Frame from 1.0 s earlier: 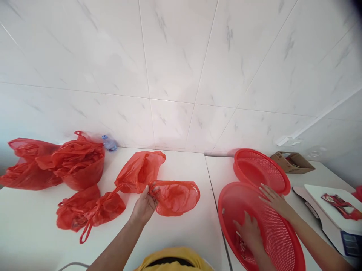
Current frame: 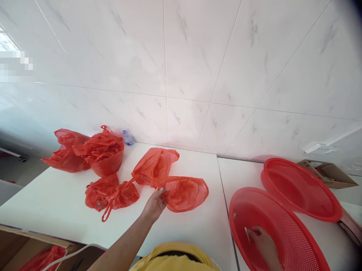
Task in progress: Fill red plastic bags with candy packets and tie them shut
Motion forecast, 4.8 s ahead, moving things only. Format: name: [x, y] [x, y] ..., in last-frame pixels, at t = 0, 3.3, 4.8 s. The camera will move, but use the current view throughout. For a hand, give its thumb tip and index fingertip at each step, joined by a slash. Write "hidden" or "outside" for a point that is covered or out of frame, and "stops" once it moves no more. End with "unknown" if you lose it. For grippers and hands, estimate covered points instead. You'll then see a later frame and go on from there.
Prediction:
left hand: [164, 188]/[164, 187] [165, 193]/[164, 190] [161, 179]/[160, 177]

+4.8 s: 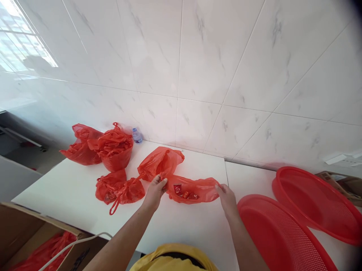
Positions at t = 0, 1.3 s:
left hand: [168, 178]/[167, 176] [186, 178]/[189, 174]
right hand: [216, 185]/[216, 191] [187, 180]/[188, 184]

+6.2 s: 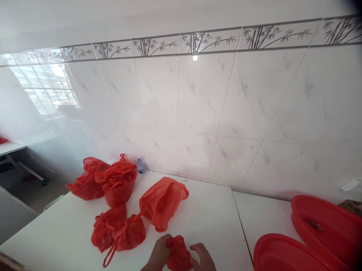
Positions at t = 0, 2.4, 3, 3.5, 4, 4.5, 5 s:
red plastic bag: [179, 254] [130, 241] stops
red plastic bag: hidden hidden hidden hidden hidden [194, 223] [204, 237]
bunch of empty red plastic bags: [163, 201] [172, 195] [179, 214] [180, 215] [177, 216] [160, 208] [161, 202]
left hand: [173, 248]/[171, 250] [168, 206]/[167, 200] [168, 223]/[173, 223] [169, 209]/[168, 211] [161, 216]/[164, 218] [148, 197]/[150, 199] [150, 203]/[152, 204]
right hand: [194, 260]/[189, 251] outside/[197, 266] [190, 216]/[197, 209] [191, 225]/[194, 227] [192, 213]/[189, 218] [203, 225]/[204, 224] [220, 246]/[221, 247]

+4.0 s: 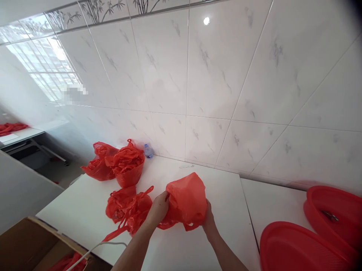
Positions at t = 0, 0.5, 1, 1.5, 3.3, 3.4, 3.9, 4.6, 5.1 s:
red plastic bag: hidden [201, 206] [210, 218] [213, 235] [201, 241] [200, 240] [204, 227] [201, 237] [200, 231]
bunch of empty red plastic bags: [186, 201] [168, 193] [168, 186] [177, 192] stops
left hand: [170, 200]/[173, 202] [156, 183]/[158, 184] [158, 186]/[160, 188] [205, 253]/[195, 219] unknown
right hand: [200, 198]/[196, 202] [210, 208]/[211, 208] [226, 227]/[227, 228] [229, 232]/[224, 236] [229, 251]/[230, 235] [229, 249]/[230, 234] [235, 232]/[236, 227] [235, 234]/[236, 246] [226, 234]/[228, 223]

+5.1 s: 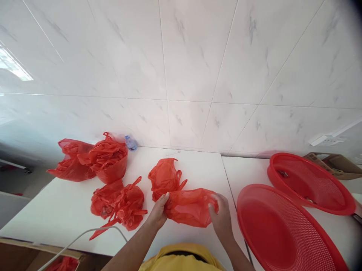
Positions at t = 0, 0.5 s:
right hand: [211, 203]/[212, 195] [225, 207]/[230, 198]

